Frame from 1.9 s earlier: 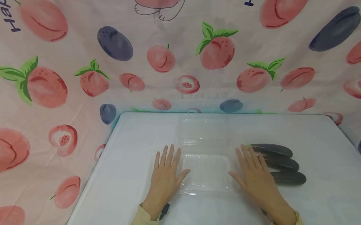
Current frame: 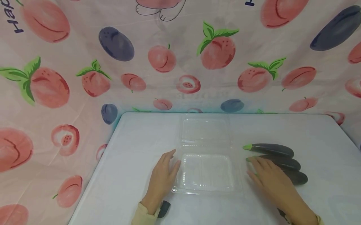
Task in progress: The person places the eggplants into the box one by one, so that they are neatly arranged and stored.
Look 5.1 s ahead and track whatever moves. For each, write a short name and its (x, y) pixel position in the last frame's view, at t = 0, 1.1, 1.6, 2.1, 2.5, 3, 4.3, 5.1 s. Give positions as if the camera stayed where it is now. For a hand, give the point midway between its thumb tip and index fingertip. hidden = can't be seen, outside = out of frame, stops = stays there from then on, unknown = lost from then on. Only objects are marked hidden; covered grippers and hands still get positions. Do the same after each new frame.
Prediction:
dark purple eggplant with green stem: (281, 178) (281, 178) (280, 177) (281, 177) (280, 176) (279, 175) (267, 165) (256, 160)
right hand: (248, 165) (255, 176) (259, 177) (259, 177) (259, 177) (259, 175) (248, 165) (238, 160)

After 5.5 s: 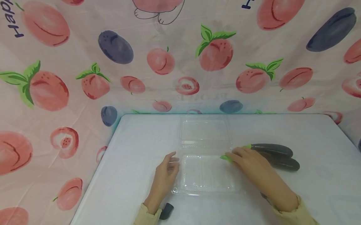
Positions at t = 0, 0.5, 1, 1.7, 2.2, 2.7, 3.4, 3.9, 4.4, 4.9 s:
dark purple eggplant with green stem: (248, 158) (238, 156) (231, 154) (222, 155) (217, 154) (212, 155) (209, 157) stops
right hand: (230, 159) (222, 158) (214, 157) (205, 158) (200, 160) (196, 160) (194, 161) stops

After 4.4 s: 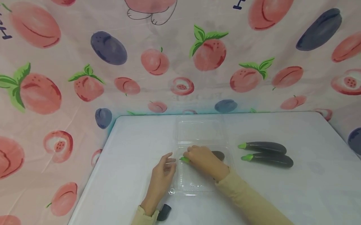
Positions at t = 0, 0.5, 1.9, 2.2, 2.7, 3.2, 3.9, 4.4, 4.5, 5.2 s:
right hand: (189, 160) (189, 160) (199, 157) (205, 156) (213, 153) (222, 151) (230, 152) (236, 152) (237, 152) (244, 155)

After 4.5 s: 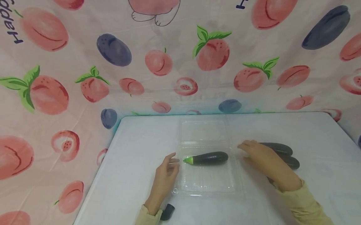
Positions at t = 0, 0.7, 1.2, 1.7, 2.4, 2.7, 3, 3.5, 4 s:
dark purple eggplant with green stem: (274, 161) (274, 161) (274, 159) (273, 160) (272, 159) (271, 157) (268, 156) (263, 154) (254, 153)
right hand: (242, 153) (249, 155) (251, 158) (252, 159) (251, 156) (249, 154) (246, 153) (241, 150) (231, 150)

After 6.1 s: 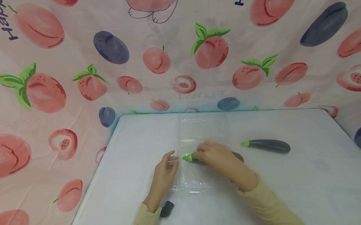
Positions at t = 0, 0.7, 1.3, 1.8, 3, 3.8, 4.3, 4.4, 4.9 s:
dark purple eggplant with green stem: (218, 156) (212, 159) (209, 161) (209, 165) (208, 166) stops
right hand: (200, 158) (193, 161) (191, 164) (191, 165) (190, 167) (190, 169) (193, 165) (194, 165) (202, 163)

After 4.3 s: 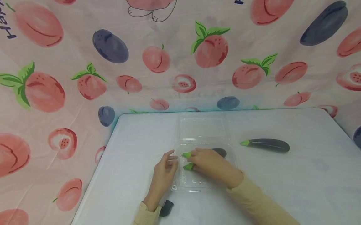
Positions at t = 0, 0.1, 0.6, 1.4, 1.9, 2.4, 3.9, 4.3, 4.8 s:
right hand: (192, 164) (193, 164) (202, 162) (216, 157) (224, 154) (232, 150) (246, 143) (249, 143) (253, 143)

